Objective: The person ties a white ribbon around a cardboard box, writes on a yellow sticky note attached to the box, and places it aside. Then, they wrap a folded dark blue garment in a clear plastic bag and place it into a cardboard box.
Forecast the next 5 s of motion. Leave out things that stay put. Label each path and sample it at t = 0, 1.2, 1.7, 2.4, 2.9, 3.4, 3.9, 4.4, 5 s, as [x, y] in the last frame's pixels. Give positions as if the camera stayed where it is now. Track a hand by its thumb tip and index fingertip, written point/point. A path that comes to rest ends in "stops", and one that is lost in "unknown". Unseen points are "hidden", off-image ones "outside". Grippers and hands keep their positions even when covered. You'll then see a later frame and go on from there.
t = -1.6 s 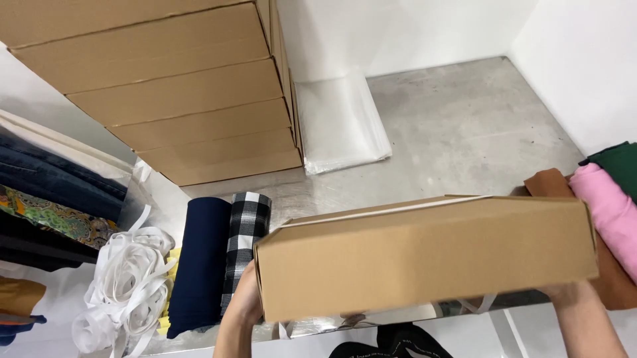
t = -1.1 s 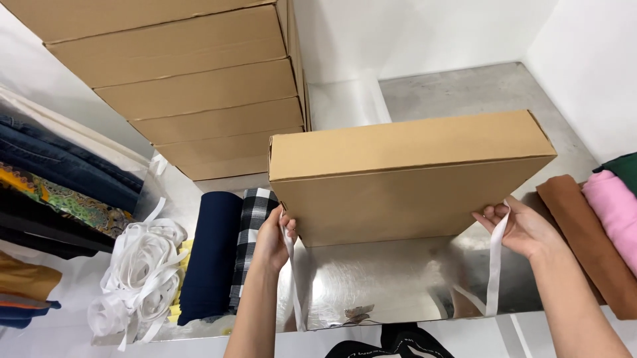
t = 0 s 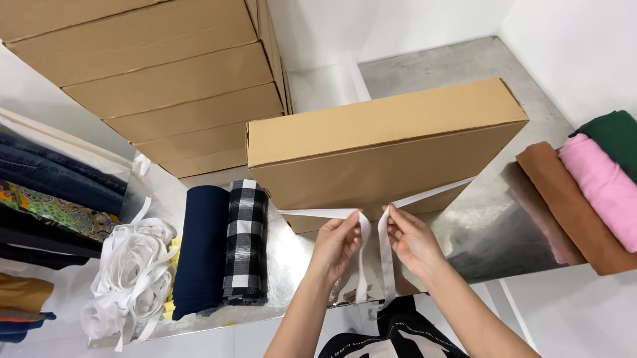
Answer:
white ribbon: [353, 214] [375, 220] [369, 224] [379, 224] [378, 217] [370, 212] [371, 221] [377, 212] [379, 208]
left hand: [357, 215]/[358, 219] [385, 233]/[385, 204] [376, 220]/[375, 216] [374, 227]/[372, 220] [368, 227]/[368, 226] [351, 225]/[353, 228] [348, 232]/[348, 238] [355, 213]/[373, 211] outside
right hand: [391, 206]/[384, 208] [382, 205]/[384, 216] [384, 218]/[387, 227] [398, 226]/[395, 227] [394, 216]/[389, 220] [381, 208]/[382, 205] [392, 218]/[393, 222] [387, 213]/[388, 216] [384, 219]/[382, 218]

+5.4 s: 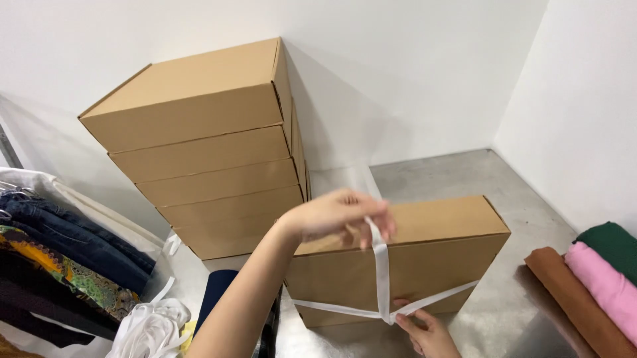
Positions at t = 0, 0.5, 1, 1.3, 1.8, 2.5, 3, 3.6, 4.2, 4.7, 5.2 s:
brown cardboard box: [393, 264] [393, 264] [393, 264] [393, 264] [387, 250] [400, 283] [367, 313] outside [373, 331] [399, 330] [400, 311]
white ribbon: [385, 310] [385, 319] [390, 306] [390, 305] [382, 289] [382, 318] [346, 350] [355, 341] [356, 287] [378, 306] [392, 301]
left hand: [387, 206]/[389, 236] [391, 279]/[392, 283] [382, 217]/[353, 224] [377, 216]/[360, 217] [380, 219]/[376, 193] [407, 311]/[389, 245] [315, 349]/[330, 255] outside outside/[370, 356] outside outside
right hand: [398, 316]/[393, 305] [397, 320]/[397, 324] [397, 313]/[400, 330] [393, 339]/[396, 348] [372, 306]/[367, 312] [366, 324]/[362, 327] outside [380, 271]/[376, 277] [382, 205]/[378, 207] [407, 266]/[398, 263] outside

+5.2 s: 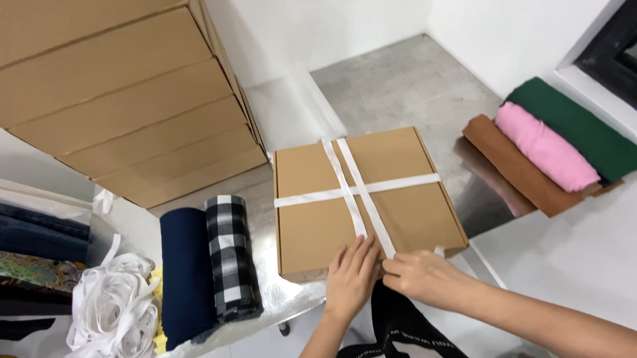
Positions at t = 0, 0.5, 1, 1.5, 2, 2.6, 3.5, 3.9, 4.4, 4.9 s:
left hand: [377, 262]/[376, 243] [365, 253]/[345, 236] [369, 226]/[352, 217] [360, 204]/[354, 208] [358, 205]/[353, 207] [355, 202]/[352, 205] [354, 202]/[352, 206] [355, 203]/[351, 203] [354, 204]/[346, 200] [348, 200]/[341, 199]
right hand: [394, 279]/[396, 282] [407, 279]/[398, 286] [389, 216]/[380, 215] [329, 149]/[334, 153] [321, 108]/[324, 93] [344, 141]/[339, 141] [352, 132]/[348, 133] [348, 137]/[342, 129] [366, 231]/[359, 227] [373, 210]/[369, 212]

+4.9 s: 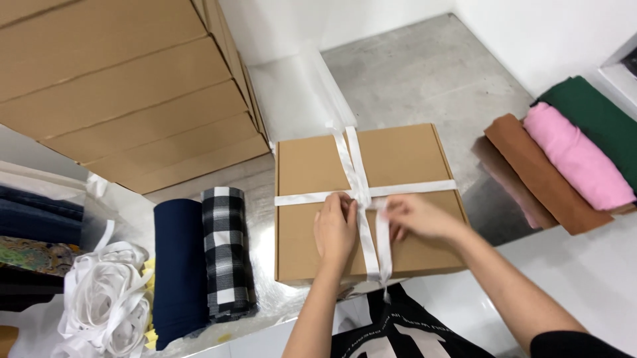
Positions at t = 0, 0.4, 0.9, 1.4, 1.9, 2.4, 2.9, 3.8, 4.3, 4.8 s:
white ribbon: [362, 194] [360, 192] [352, 191] [351, 192] [350, 191] [349, 191] [353, 193] [354, 192] [361, 197] [364, 199]
left hand: [355, 204]/[347, 202] [353, 209]/[346, 200] [348, 209]/[348, 203] [350, 207]/[349, 199] [366, 206]/[357, 189] [362, 206]/[350, 183] [357, 206]/[347, 199] [363, 209]/[358, 211] [363, 231]/[343, 210] [365, 230]/[347, 210]
right hand: [381, 217]/[377, 217] [384, 120]/[384, 121] [367, 98]/[365, 102] [355, 120]/[354, 123] [356, 154]/[362, 144] [359, 164]/[356, 161] [365, 169]/[362, 166] [368, 208]/[356, 198] [386, 244]/[383, 254] [405, 284]/[398, 295]

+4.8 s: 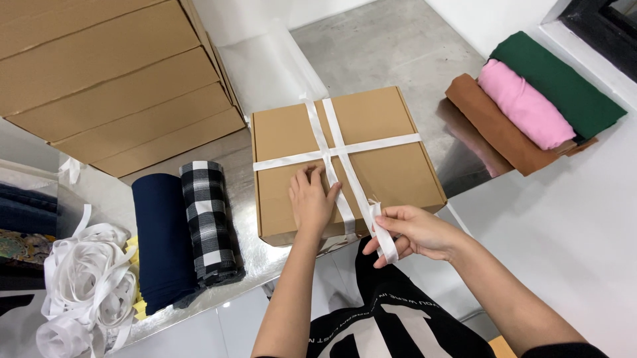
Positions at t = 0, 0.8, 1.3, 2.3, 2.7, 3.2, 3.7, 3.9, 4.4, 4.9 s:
left hand: [339, 185]/[322, 170] [349, 196]/[340, 196] [340, 233]/[337, 228] [312, 182]/[314, 176] [310, 157]/[310, 153] [326, 132]/[318, 132] [326, 121]/[320, 122] [328, 109]/[322, 112] [352, 169]/[334, 166] [349, 165]/[343, 167]
right hand: [376, 220]/[371, 232] [356, 179]/[352, 175] [317, 121]/[314, 123] [343, 185]/[330, 184] [339, 161]/[328, 163] [340, 150]/[337, 145] [316, 72]/[318, 75] [319, 110]/[320, 110] [325, 127]/[326, 128] [324, 125]/[326, 126]

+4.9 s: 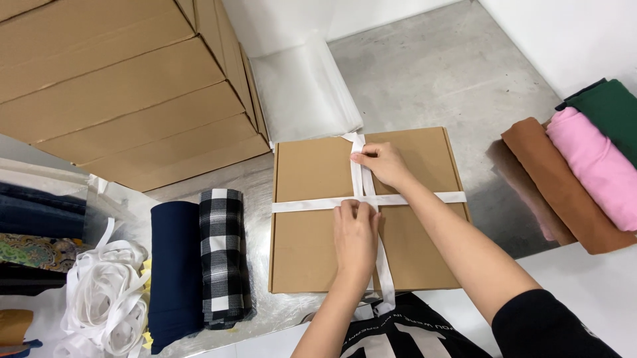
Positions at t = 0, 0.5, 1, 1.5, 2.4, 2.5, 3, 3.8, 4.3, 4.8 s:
white ribbon: [365, 200] [366, 202] [365, 201] [364, 199] [365, 207] [366, 209] [369, 210] [368, 210] [366, 208] [367, 220]
left hand: [377, 217]/[370, 219] [383, 216]/[367, 214] [381, 216]/[379, 224] [379, 220]/[379, 229] [348, 204]/[355, 200] [351, 215]/[357, 214] [350, 218]/[365, 204] [352, 218]/[364, 213] [344, 220]/[341, 218] [343, 205]/[344, 207]
right hand: [355, 160]/[356, 161] [353, 157]/[354, 157] [353, 152]/[353, 155] [350, 149]/[352, 151] [405, 194]/[398, 205] [404, 193]/[398, 206] [451, 221]/[458, 229] [404, 227]/[408, 224] [413, 233]/[409, 239] [403, 215]/[403, 232]

